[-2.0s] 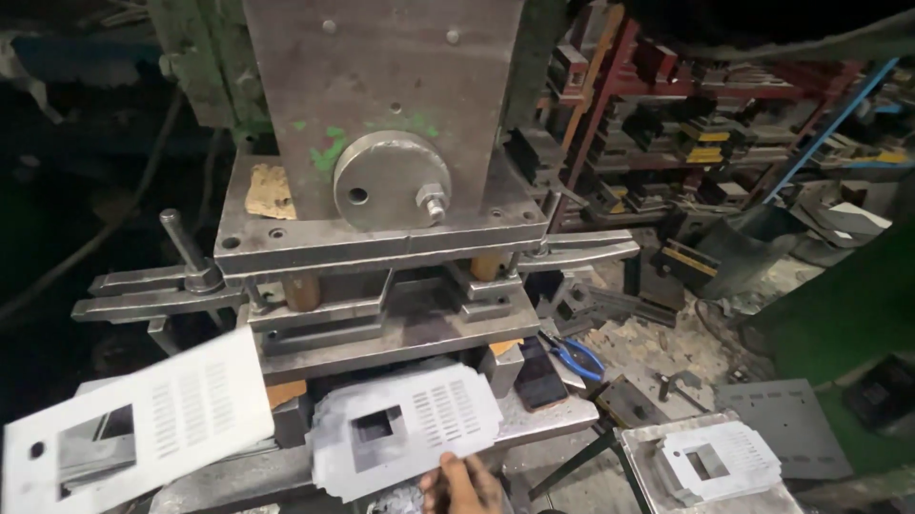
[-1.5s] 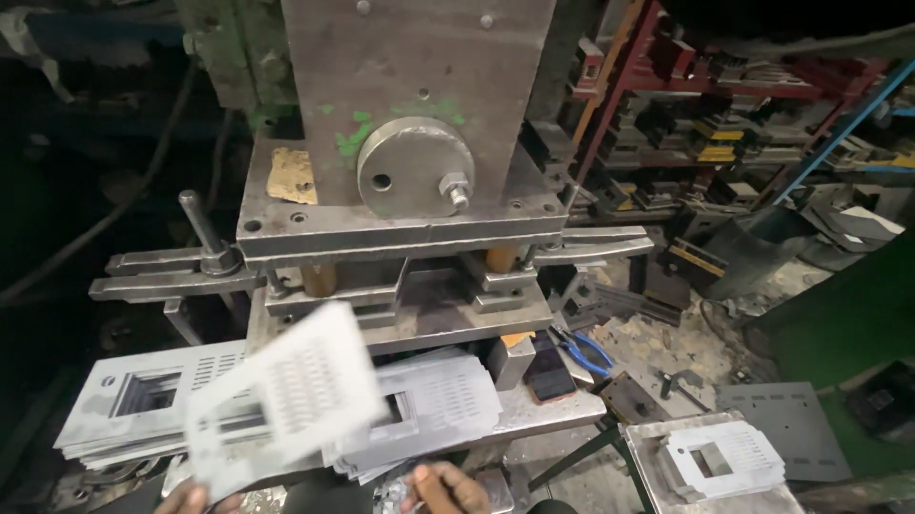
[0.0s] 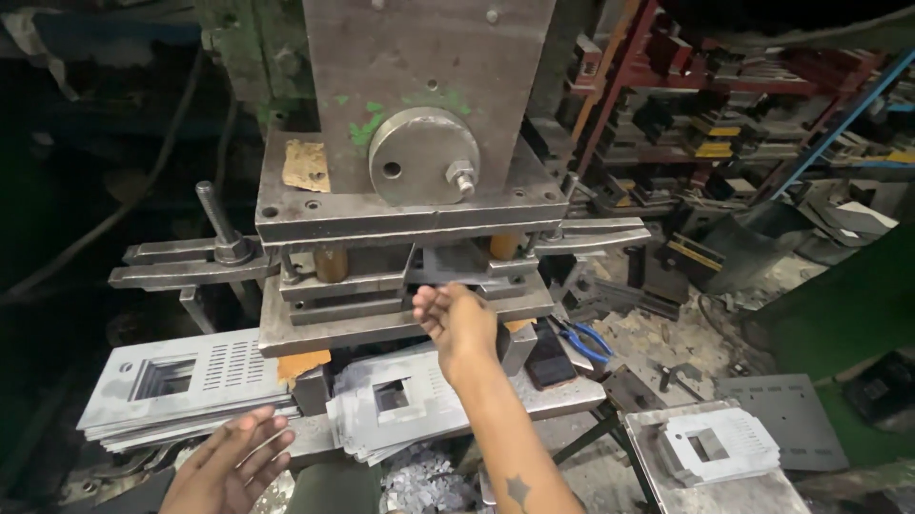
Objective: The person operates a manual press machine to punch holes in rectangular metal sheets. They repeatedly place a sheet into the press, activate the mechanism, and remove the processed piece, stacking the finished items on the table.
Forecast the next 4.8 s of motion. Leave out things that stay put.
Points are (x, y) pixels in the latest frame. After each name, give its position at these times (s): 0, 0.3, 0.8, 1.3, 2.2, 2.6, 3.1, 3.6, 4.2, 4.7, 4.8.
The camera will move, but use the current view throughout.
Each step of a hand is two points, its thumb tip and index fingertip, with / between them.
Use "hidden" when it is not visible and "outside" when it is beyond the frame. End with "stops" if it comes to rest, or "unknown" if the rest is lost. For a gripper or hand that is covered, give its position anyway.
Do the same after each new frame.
slotted metal sheet: (450, 270) (444, 268) (443, 271) (445, 270) (444, 276) (412, 330) (414, 395) stops
slotted metal sheet: (193, 373) (193, 373) (193, 373) (193, 373) (193, 373) (193, 373) (178, 371) (397, 374) (448, 269) stops
left hand: (242, 426)/(265, 419) (249, 430)/(269, 425) (204, 384)/(206, 375) (250, 438)/(255, 327) (241, 427)/(256, 322) (234, 438)/(249, 333) (223, 454)/(213, 312) (395, 456)/(355, 329) (246, 426)/(244, 354) (249, 434)/(253, 354) (250, 435)/(250, 355)
right hand: (449, 285)/(435, 290) (434, 282)/(425, 287) (431, 289)/(421, 282) (432, 286)/(419, 282) (426, 276)/(421, 280) (451, 357)/(443, 368) (414, 433)/(410, 452) (400, 406)/(398, 401) (442, 289)/(426, 291) (445, 285)/(433, 274) (446, 285)/(435, 280)

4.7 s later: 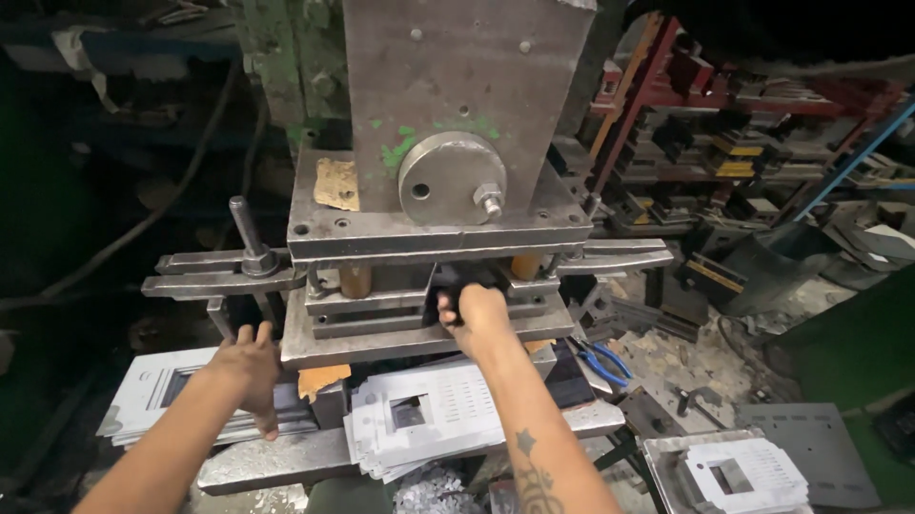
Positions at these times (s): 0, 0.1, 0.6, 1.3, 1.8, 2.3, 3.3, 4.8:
slotted metal sheet: (465, 280) (464, 280) (461, 278) (461, 278) (459, 283) (428, 401) (430, 407) hidden
stack of notched metal sheets: (426, 421) (426, 421) (426, 421) (426, 421) (426, 421) (426, 421) (426, 421) (468, 463)
slotted metal sheet: (189, 384) (189, 384) (189, 384) (189, 384) (189, 384) (189, 384) (164, 406) (196, 398)
left hand: (265, 440)/(271, 359) (266, 440)/(268, 360) (264, 441)/(266, 357) (264, 438)/(272, 353) (264, 437)/(278, 346) (236, 451)/(258, 336) (258, 454)/(241, 375) (412, 453)/(401, 459)
right hand: (462, 297)/(450, 286) (463, 297)/(452, 291) (454, 301)/(442, 298) (451, 297)/(440, 297) (447, 287)/(441, 291) (470, 425)/(464, 436) (426, 463)/(419, 488) (472, 461)/(458, 448)

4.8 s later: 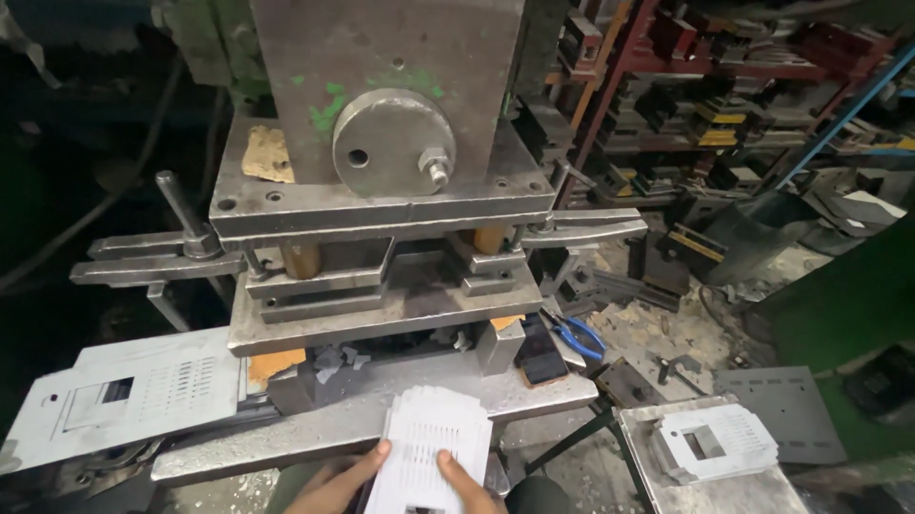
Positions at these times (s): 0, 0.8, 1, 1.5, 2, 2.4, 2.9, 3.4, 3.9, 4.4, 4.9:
stack of notched metal sheets: (429, 460) (398, 371) (399, 367) (402, 355) (400, 359) (404, 356) (402, 354) (405, 355) (403, 353) (405, 362) (407, 351)
left hand: (380, 446)/(372, 451) (396, 412)/(371, 346) (401, 406)/(354, 326) (403, 371)/(342, 305) (388, 376)/(337, 314) (402, 383)/(340, 308) (402, 386)/(337, 309) (407, 381)/(342, 307) (401, 378)/(343, 307) (404, 384)/(364, 328) (410, 379)/(368, 306)
right hand: (444, 450)/(432, 437) (413, 416)/(428, 354) (414, 411)/(441, 344) (409, 392)/(445, 331) (410, 389)/(460, 314) (410, 392)/(459, 309) (405, 395)/(465, 315) (413, 398)/(466, 342) (405, 402)/(434, 345) (405, 396)/(434, 345) (407, 393)/(419, 350)

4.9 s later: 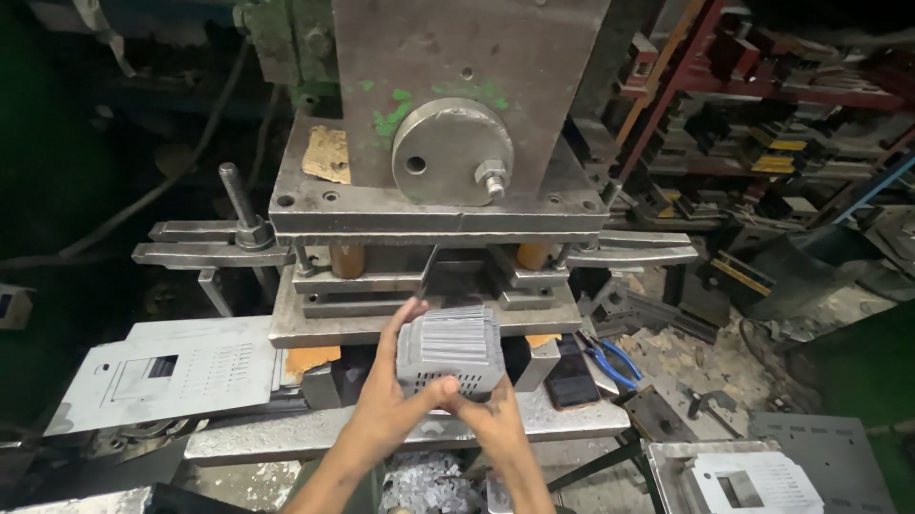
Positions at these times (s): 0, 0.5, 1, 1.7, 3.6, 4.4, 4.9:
stack of notched metal sheets: (450, 354) (451, 358) (450, 361) (449, 360) outside outside outside
left hand: (449, 382)/(412, 305) (456, 386)/(423, 322) (460, 388)/(421, 329) (453, 386)/(424, 336) outside unknown
right hand: (441, 395)/(455, 354) (445, 398)/(459, 357) (450, 403)/(473, 356) (441, 398)/(464, 358) outside outside outside

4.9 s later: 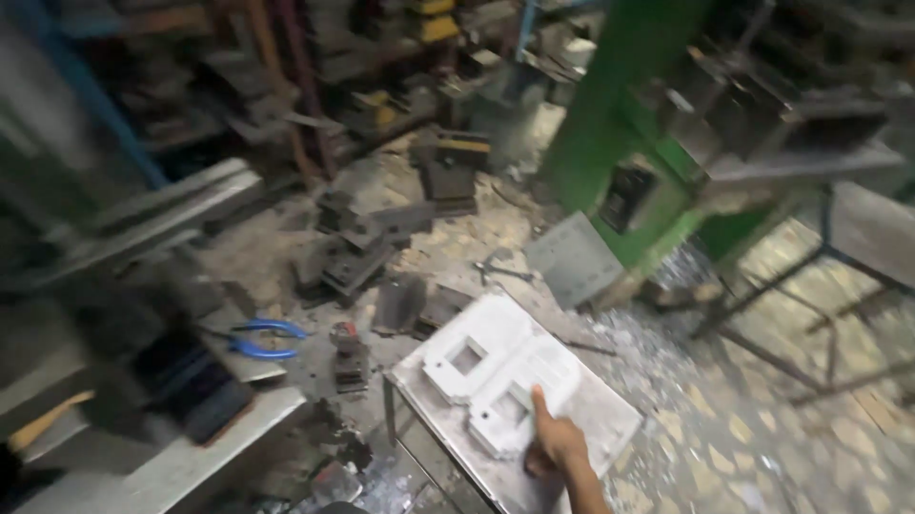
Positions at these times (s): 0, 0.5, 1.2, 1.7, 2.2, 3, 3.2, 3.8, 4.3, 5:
stack of notched metal sheets: (523, 395) (556, 430) (556, 430) (556, 430) hidden hidden hidden hidden hidden hidden
slotted metal sheet: outside outside outside outside outside (105, 321) (108, 322) (102, 316) (89, 315) (78, 316)
right hand: (539, 388)/(536, 450) (503, 448)/(489, 490) (271, 470)/(272, 501) (244, 496)/outside outside outside outside outside outside outside

